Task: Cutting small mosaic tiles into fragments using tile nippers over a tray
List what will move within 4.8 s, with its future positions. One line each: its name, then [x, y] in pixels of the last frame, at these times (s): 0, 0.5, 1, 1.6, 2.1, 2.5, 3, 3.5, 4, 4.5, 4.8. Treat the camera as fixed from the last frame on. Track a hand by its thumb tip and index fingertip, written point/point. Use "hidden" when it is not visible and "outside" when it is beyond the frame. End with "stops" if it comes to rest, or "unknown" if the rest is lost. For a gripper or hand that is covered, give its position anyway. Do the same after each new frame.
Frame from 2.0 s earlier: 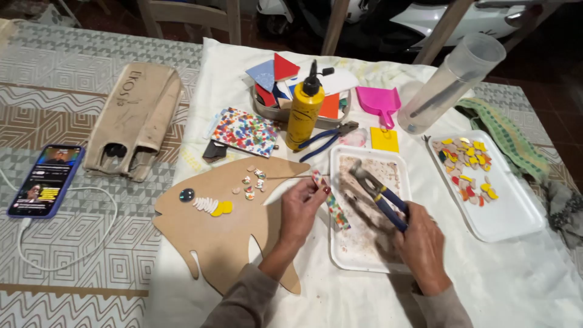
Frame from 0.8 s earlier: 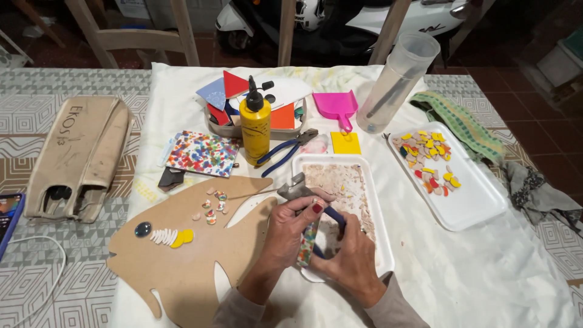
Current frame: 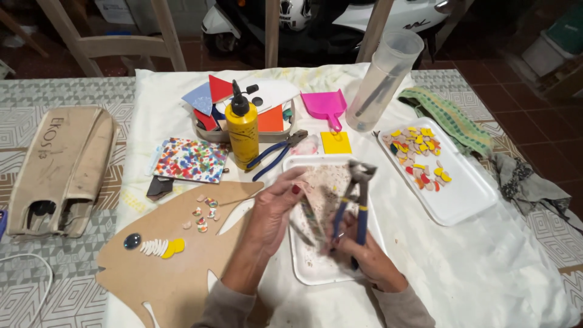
blue-handled tile nippers with yellow trim: [355, 206] [328, 217] stops
multicolored speckled tile strip: [310, 217] [302, 205] [301, 207] [303, 208] [304, 208] [304, 211] [302, 211] [302, 207] [303, 206] [304, 210] [306, 210]
left hand: [302, 189]/[305, 182] [291, 189]/[288, 179] [291, 191]/[288, 180] [291, 192]/[289, 180] [296, 195]/[281, 179] [293, 192]/[296, 177] [296, 192]/[295, 177] [292, 190]/[285, 176] [293, 191]/[287, 180] [294, 193]/[286, 179] [298, 197]/[295, 181]
right hand: [333, 242]/[328, 220] [331, 243]/[329, 217] [332, 246]/[329, 217] [333, 246]/[330, 221] [334, 240]/[330, 229] [333, 246]/[330, 230] [334, 241]/[333, 234] [331, 240]/[330, 221] [332, 244]/[330, 224] [332, 245]/[332, 230] [331, 243]/[332, 231]

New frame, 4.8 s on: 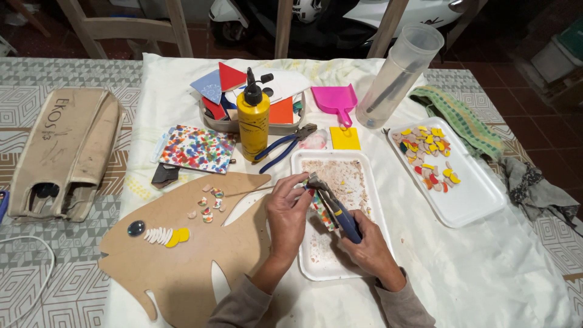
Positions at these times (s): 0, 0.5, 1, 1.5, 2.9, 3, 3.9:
blue-handled tile nippers with yellow trim: [339, 211] [343, 209] [349, 207] [345, 212] [346, 212] [350, 208] [348, 214]
right hand: [341, 239]/[342, 227] [347, 236]/[345, 229] [355, 236]/[350, 222] [345, 241]/[345, 221] [352, 239]/[355, 235] [350, 236]/[352, 231] [351, 244]/[345, 221]

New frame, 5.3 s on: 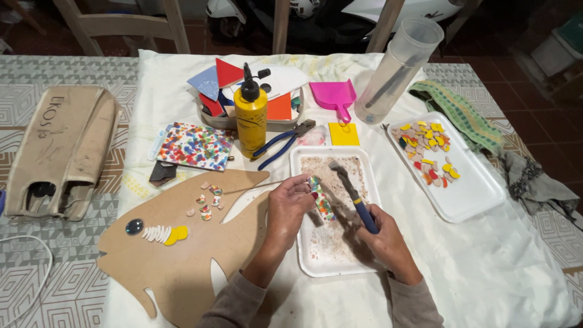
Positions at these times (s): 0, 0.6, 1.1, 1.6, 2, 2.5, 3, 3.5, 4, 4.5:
blue-handled tile nippers with yellow trim: [357, 201] [346, 212] [346, 213] [346, 212] [345, 213] [354, 202] [348, 209] stops
multicolored speckled tile strip: [321, 198] [310, 188] [312, 189] [312, 189] [313, 189] [316, 194] [311, 185] stops
left hand: [315, 198]/[311, 175] [307, 185]/[299, 172] [309, 185]/[302, 173] [310, 185]/[303, 173] [312, 186]/[304, 172] [316, 194]/[307, 174] [308, 186]/[305, 174] [310, 182]/[307, 174] [310, 184]/[309, 175] [315, 189]/[307, 170]
right hand: [359, 230]/[361, 225] [353, 241]/[346, 219] [351, 241]/[347, 226] [351, 241]/[347, 226] [350, 241]/[349, 230] [352, 229]/[357, 227] [350, 240]/[347, 223] [341, 236]/[343, 225] [346, 239]/[345, 230] [351, 240]/[350, 229]

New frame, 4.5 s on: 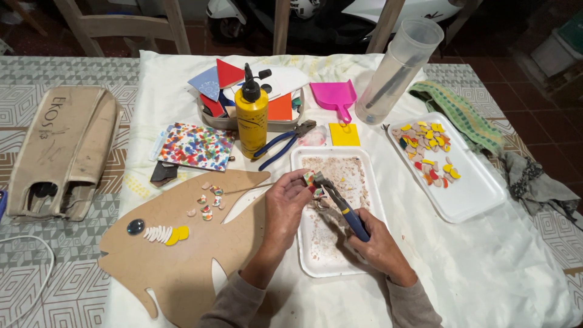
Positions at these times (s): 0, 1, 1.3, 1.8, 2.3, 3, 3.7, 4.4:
blue-handled tile nippers with yellow trim: [346, 210] [352, 208] [346, 213] [346, 214] [356, 205] [362, 206] [356, 209] [344, 212]
right hand: [351, 240]/[351, 229] [351, 238]/[352, 228] [349, 239]/[345, 222] [346, 237]/[347, 229] [354, 233]/[352, 226] [356, 225]/[354, 209] [348, 226]/[353, 211] [339, 232]/[349, 214]

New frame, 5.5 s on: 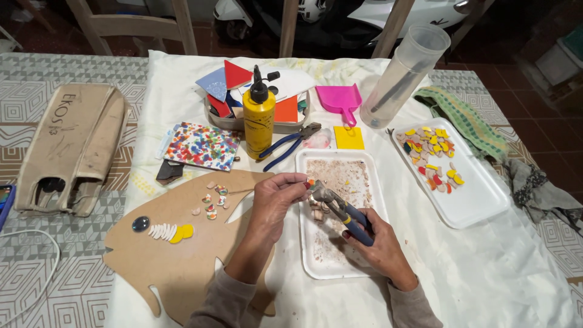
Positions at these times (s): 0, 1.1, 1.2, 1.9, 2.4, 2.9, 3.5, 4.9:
right hand: [342, 235]/[349, 220] [342, 236]/[351, 233] [342, 236]/[353, 231] [344, 238]/[348, 222] [343, 238]/[354, 233] [341, 238]/[345, 223] [345, 239]/[348, 218] [348, 241]/[354, 238]

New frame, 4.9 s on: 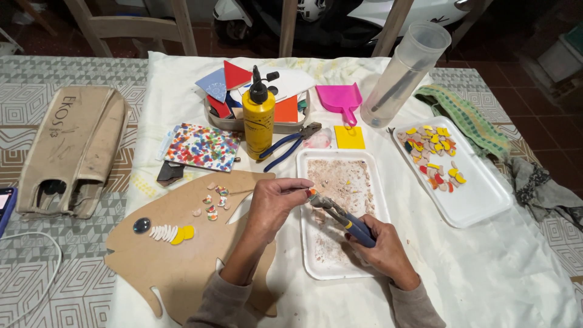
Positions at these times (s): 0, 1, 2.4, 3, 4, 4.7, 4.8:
blue-handled tile nippers with yellow trim: [349, 223] [349, 220] [350, 223] [350, 223] [359, 215] [354, 222] [353, 222]
right hand: [348, 241]/[354, 237] [349, 242]/[348, 222] [358, 247]/[355, 238] [355, 250]/[350, 232] [353, 240]/[358, 234] [357, 247]/[352, 232] [357, 248]/[352, 232]

